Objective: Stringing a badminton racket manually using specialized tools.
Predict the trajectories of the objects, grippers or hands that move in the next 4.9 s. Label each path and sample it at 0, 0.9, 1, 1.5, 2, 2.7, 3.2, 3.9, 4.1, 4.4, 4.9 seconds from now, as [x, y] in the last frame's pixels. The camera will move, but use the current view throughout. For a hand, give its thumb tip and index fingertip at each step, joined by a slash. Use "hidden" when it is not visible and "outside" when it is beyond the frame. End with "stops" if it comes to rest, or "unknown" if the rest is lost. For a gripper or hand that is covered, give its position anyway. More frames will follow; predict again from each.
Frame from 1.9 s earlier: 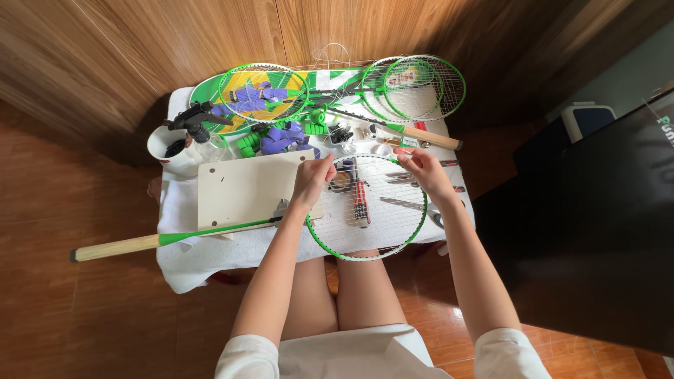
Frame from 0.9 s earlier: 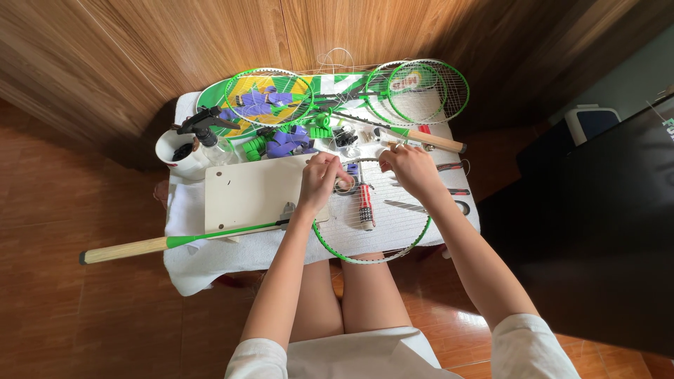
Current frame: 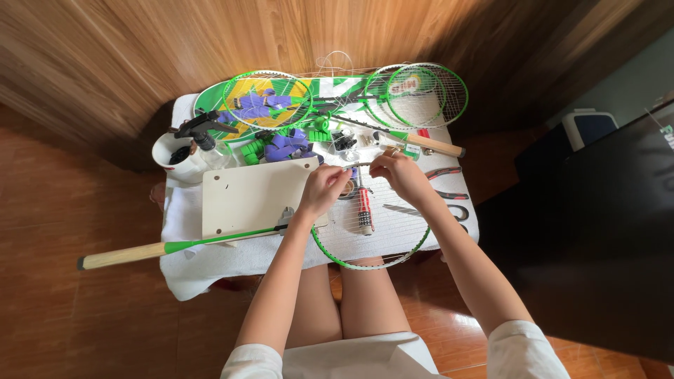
thin white racket string: [368, 165] [381, 157] [381, 156] [411, 144] [389, 151] [396, 137] [401, 151] [404, 161] [402, 158] [402, 150] [399, 138]
left hand: [350, 173]/[339, 186] [349, 171]/[338, 180] [348, 170]/[338, 180] [341, 168]/[337, 162] [338, 168]/[340, 167] [337, 167]/[327, 171] [259, 222]/[265, 222] [242, 233]/[240, 224] [242, 233]/[239, 225] [251, 238]/[258, 241] [333, 185]/[329, 173]
right hand: [372, 172]/[371, 169] [385, 156]/[379, 164] [384, 157]/[379, 163] [418, 140]/[412, 144] [410, 144]/[393, 142] [393, 140]/[392, 147] [410, 147]/[403, 153] [416, 156]/[406, 160] [415, 155]/[404, 159] [415, 146]/[403, 152] [401, 135]/[397, 141]

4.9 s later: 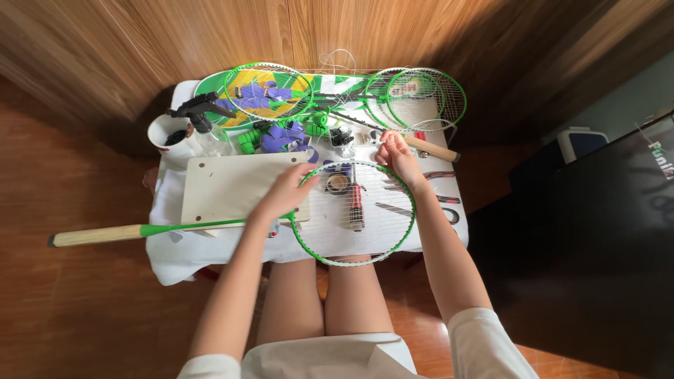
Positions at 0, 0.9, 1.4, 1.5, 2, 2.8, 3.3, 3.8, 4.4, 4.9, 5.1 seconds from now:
thin white racket string: [386, 136] [377, 145] [388, 135] [389, 134] [391, 137] [400, 169] [400, 166] [398, 165] [396, 165] stops
right hand: [389, 133]/[384, 139] [388, 137]/[377, 144] [387, 134]/[382, 145] [389, 133]/[384, 145] [396, 132]/[387, 142] [409, 174]/[398, 170] [405, 169]/[402, 165] [402, 168]/[399, 165] stops

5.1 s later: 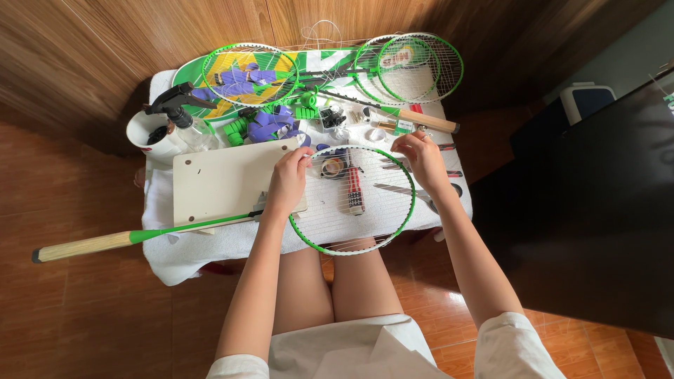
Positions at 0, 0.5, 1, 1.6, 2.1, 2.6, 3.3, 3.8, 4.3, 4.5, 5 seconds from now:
thin white racket string: [392, 148] [388, 151] [388, 151] [389, 151] [387, 158] [388, 161] [386, 162] [386, 168] [384, 171] stops
left hand: [307, 157]/[311, 152] [307, 157]/[310, 151] [307, 156]/[309, 152] [307, 157]/[308, 153] [306, 255]/[300, 249] [351, 199]/[368, 192] [351, 177]/[386, 166] [350, 175]/[387, 169] stops
right hand: [398, 148]/[395, 145] [395, 150]/[391, 148] [389, 153]/[387, 151] [390, 153]/[390, 152] [388, 161]/[389, 154] [387, 164]/[394, 154] [385, 165]/[390, 151] [391, 171]/[386, 167] [386, 172]/[384, 171] [383, 173]/[383, 173] [380, 180]/[382, 168]

